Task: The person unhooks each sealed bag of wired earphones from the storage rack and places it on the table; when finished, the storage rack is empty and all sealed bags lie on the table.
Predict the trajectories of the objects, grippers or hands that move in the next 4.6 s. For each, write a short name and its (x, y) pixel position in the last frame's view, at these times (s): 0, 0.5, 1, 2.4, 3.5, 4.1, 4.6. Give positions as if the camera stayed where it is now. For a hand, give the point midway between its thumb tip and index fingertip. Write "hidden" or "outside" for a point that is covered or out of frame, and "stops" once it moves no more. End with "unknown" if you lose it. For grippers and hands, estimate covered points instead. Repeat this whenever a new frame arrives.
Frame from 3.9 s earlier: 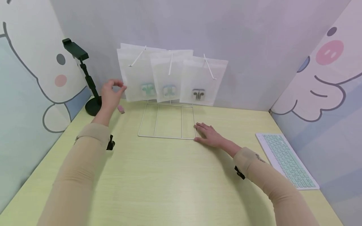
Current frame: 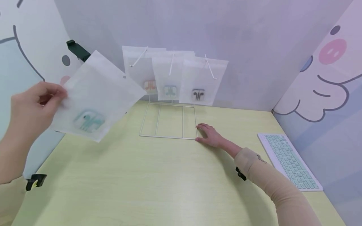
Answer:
sealed bag with teal earphones: (96, 97) (89, 114) (84, 130) (81, 157) (92, 153) stops
left hand: (59, 92) (63, 116) (61, 133) (66, 160) (97, 117) (118, 80) (122, 71)

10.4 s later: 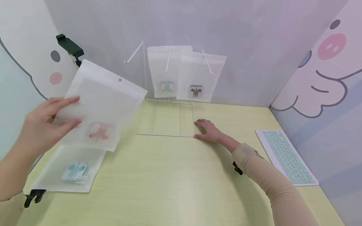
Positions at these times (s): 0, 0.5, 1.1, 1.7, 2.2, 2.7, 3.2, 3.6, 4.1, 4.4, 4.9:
sealed bag with pink earphones: (100, 107) (103, 125) (112, 148) (119, 161) (121, 165) (120, 165) (123, 165) stops
left hand: (75, 109) (81, 125) (98, 141) (106, 157) (106, 164) (103, 166) (110, 144) (124, 115) (141, 89) (145, 79) (150, 76)

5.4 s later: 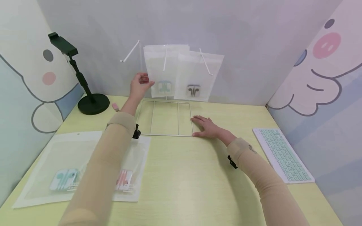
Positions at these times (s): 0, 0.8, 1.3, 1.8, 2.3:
sealed bag with light blue earphones: (162, 73) (161, 73) (158, 72) (154, 72) (152, 73)
left hand: (150, 76) (147, 79) (140, 76) (135, 76) (131, 74)

